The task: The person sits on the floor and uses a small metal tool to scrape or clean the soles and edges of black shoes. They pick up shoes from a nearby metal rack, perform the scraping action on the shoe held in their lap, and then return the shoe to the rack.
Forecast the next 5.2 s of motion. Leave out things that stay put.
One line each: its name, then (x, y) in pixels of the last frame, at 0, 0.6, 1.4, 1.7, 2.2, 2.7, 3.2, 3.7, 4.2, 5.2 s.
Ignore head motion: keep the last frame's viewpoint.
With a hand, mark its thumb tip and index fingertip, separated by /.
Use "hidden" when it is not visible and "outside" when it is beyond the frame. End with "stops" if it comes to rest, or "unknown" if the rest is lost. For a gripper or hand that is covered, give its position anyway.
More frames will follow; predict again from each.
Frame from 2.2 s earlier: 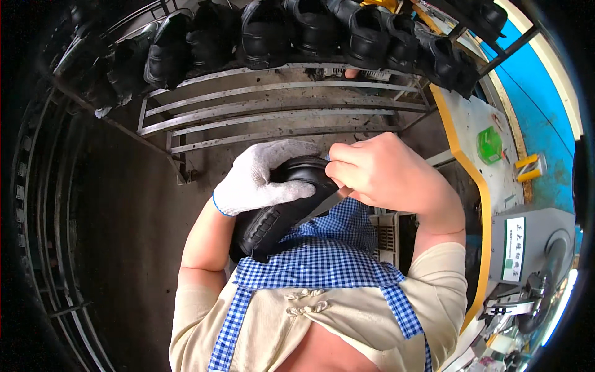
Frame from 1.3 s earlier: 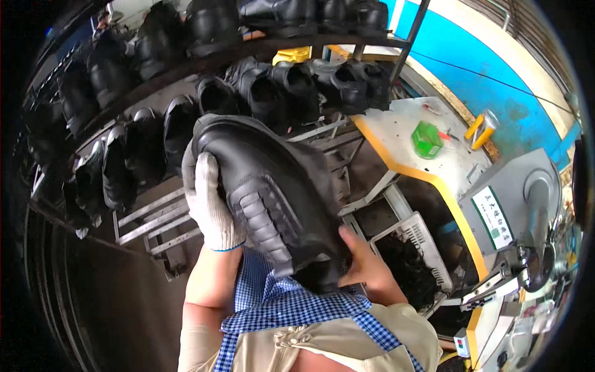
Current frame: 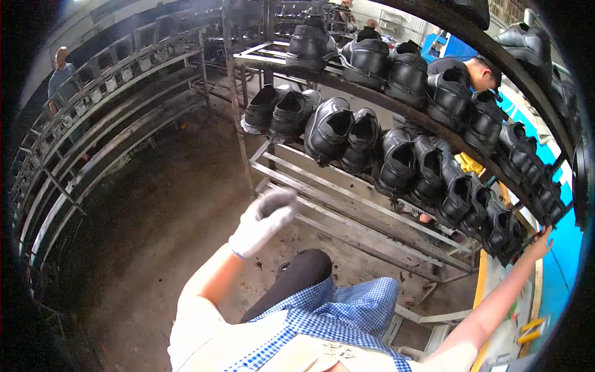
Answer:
black leather shoe: (310, 46) (310, 46) (310, 46) (310, 46) (310, 46) (310, 46) (310, 46) (319, 42) (232, 169) (313, 259)
small yellow-handled knife: hidden (466, 272) hidden hidden hidden (377, 285) (374, 281) (369, 275) (364, 269) (324, 274)
left hand: (289, 213)/(290, 195) (310, 57)/(287, 29) (284, 120)/(277, 105) (316, 131)/(314, 107) (352, 155)/(365, 137) (351, 155)/(362, 137) (319, 78)/(323, 59) (315, 40)/(305, 29) (204, 175)/(199, 160) (307, 262)/(308, 258)
right hand: (547, 224)/(550, 233) (454, 256)/(454, 253) (383, 287)/(384, 288) (379, 286)/(381, 287) (377, 285)/(380, 286) (376, 286)/(379, 286) (377, 287)/(380, 288) (379, 286)/(381, 288) (353, 273)/(353, 271) (329, 270)/(329, 258)

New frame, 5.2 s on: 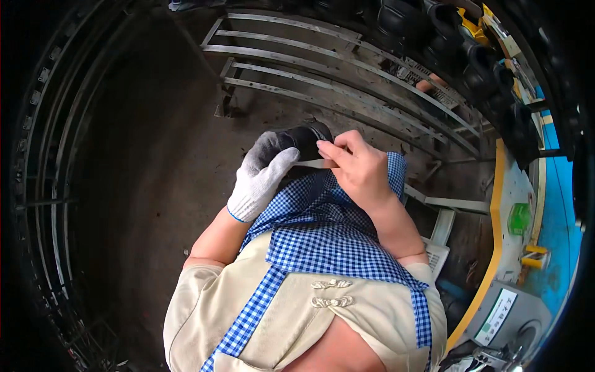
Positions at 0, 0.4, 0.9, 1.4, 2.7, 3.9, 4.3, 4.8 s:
black leather shoe: (299, 144) (308, 148) (295, 139) (317, 120) (314, 176) (353, 135) (329, 104) outside
small yellow-handled knife: (318, 164) (364, 125) (428, 149) hidden (353, 151) hidden hidden (398, 152)
left hand: (291, 152)/(292, 144) (296, 148)/(297, 140) (284, 144)/(283, 130) (333, 209)/(346, 186) (332, 173)/(321, 123) (304, 194)/(300, 122) (260, 142)/(241, 102) (91, 45)/(100, 37)
right hand: (324, 157)/(321, 141) (347, 136)/(341, 137) (418, 143)/(411, 137) (344, 167)/(328, 153) (368, 170)/(359, 151) (399, 135)/(401, 122) (405, 132)/(403, 110) (379, 153)/(382, 138)

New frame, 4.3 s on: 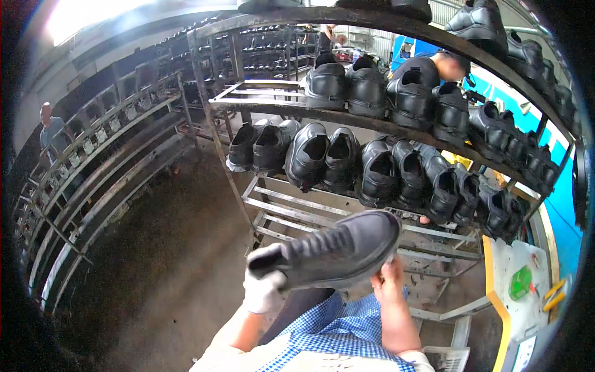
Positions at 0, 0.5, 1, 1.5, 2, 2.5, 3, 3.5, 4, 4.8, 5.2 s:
black leather shoe: (330, 253) (214, 131) (245, 93) (264, 85) (264, 85) (264, 85) (264, 85) (264, 85) hidden hidden hidden
black leather shoe: (268, 5) (268, 5) (268, 5) (268, 5) outside (216, 43) (332, 258) (352, 264) (331, 292) (331, 299) (325, 312)
small yellow-handled knife: hidden (386, 278) (381, 280) (387, 284) (378, 286) (383, 280) (394, 233) (400, 259) (369, 278) (364, 286) (359, 307)
left hand: (285, 276)/(273, 250) (182, 178)/(184, 172) (226, 100)/(208, 105) (248, 78)/(220, 74) outside (206, 100)/(182, 83) (311, 304)/(282, 267) (310, 295)/(307, 265) (341, 282)/(340, 253) (345, 294)/(346, 267) (352, 310)/(357, 285)
right hand: (382, 262)/(382, 248) (371, 282)/(373, 271) (367, 284)/(368, 275) (373, 287)/(374, 279) (366, 289)/(366, 283) (372, 287)/(369, 281) (384, 246)/(384, 231) (373, 265)/(385, 246) (353, 286)/(363, 263) (370, 293)/(367, 276) (375, 303)/(378, 301)

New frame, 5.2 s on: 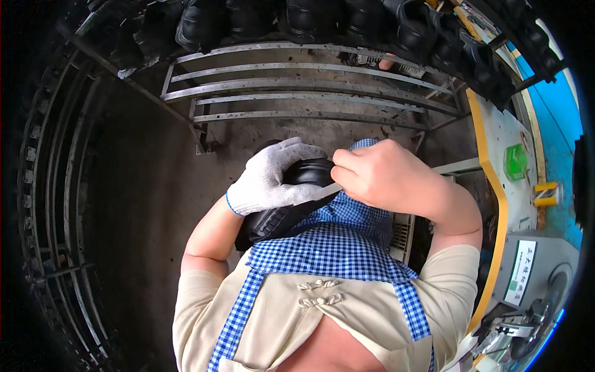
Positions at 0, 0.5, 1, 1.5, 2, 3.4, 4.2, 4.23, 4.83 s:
black leather shoe: (286, 203) (298, 204) (302, 203) (295, 196) (292, 196) (288, 187) (298, 181) (298, 182) (291, 187)
small yellow-handled knife: (327, 191) (330, 179) (338, 165) (365, 137) (324, 166) (537, 187) (467, 143) (457, 138) (415, 151)
thin flat metal spatula: hidden hidden hidden hidden hidden (520, 171) (425, 122) (414, 124) (341, 140)
left hand: (318, 195)/(317, 156) (322, 195)/(321, 159) (322, 194)/(322, 160) (311, 187)/(308, 153) (309, 192)/(301, 152) (290, 171)/(287, 142) (314, 154)/(306, 131) (315, 154)/(307, 131) (310, 157)/(299, 134)
right hand: (349, 180)/(352, 178) (348, 178)/(348, 167) (346, 174)/(348, 166) (348, 148)/(346, 129) (341, 178)/(324, 164) (523, 171)/(521, 171) (456, 139)/(444, 128) (445, 136)/(433, 127) (385, 154)/(377, 142)

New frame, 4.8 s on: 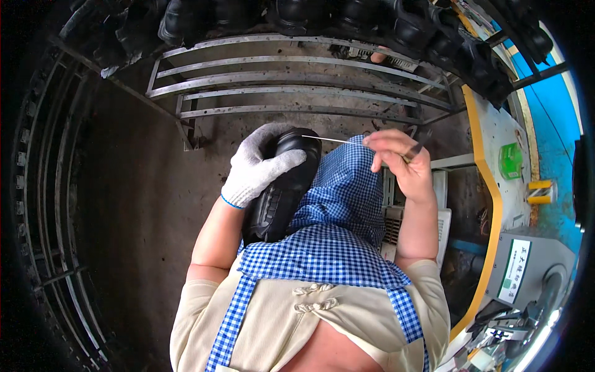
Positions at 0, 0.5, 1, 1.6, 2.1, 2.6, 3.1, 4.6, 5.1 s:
black leather shoe: (282, 188) (279, 189) (277, 189) (276, 186) (281, 183) (287, 184) (288, 191) (291, 199) (293, 195)
small yellow-handled knife: (413, 153) (359, 224) (356, 227) (351, 217) (491, 191) (523, 190) (330, 161) (332, 165) (349, 158)
thin flat metal spatula: (335, 140) (318, 158) (314, 158) (309, 153) (445, 135) (516, 166) hidden hidden hidden
left hand: (302, 158)/(289, 132) (298, 160)/(284, 135) (291, 159)/(275, 133) (290, 156)/(275, 134) (289, 155)/(282, 133) (292, 152)/(287, 130) (298, 177)/(293, 139) (315, 195)/(304, 154) (311, 192)/(302, 152)
right hand: (381, 155)/(373, 143) (344, 196)/(335, 179) (336, 195)/(334, 178) (332, 186)/(328, 172) (472, 168)/(469, 154) (526, 180)/(527, 180) (359, 179)/(344, 163) (365, 179)/(346, 171) (358, 165)/(340, 152)

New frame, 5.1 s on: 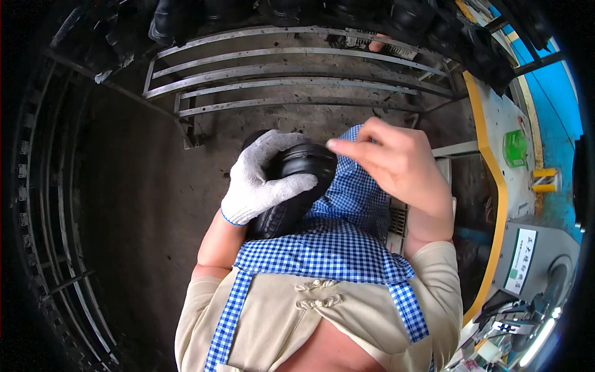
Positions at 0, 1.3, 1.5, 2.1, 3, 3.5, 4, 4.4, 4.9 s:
black leather shoe: (293, 190) (308, 97) (304, 97) (307, 99) (274, 139) (268, 135) (262, 136) (258, 133) (221, 116)
small yellow-handled knife: (349, 149) hidden hidden hidden hidden (294, 169) (301, 163) (301, 172) (301, 155)
left hand: (311, 185)/(300, 144) (220, 136)/(206, 120) (268, 139)/(249, 114) (286, 165)/(293, 169) (274, 152)/(275, 146) (282, 155)/(279, 136) (277, 158)/(273, 142) (272, 150)/(269, 133) (219, 131)/(218, 120)
right hand: (359, 156)/(339, 143) (370, 140)/(341, 150) (368, 141)/(337, 158) (366, 145)/(333, 155) (295, 166)/(305, 118) (308, 148)/(309, 141) (301, 154)/(309, 143) (293, 142)/(297, 136) (295, 155)/(293, 146)

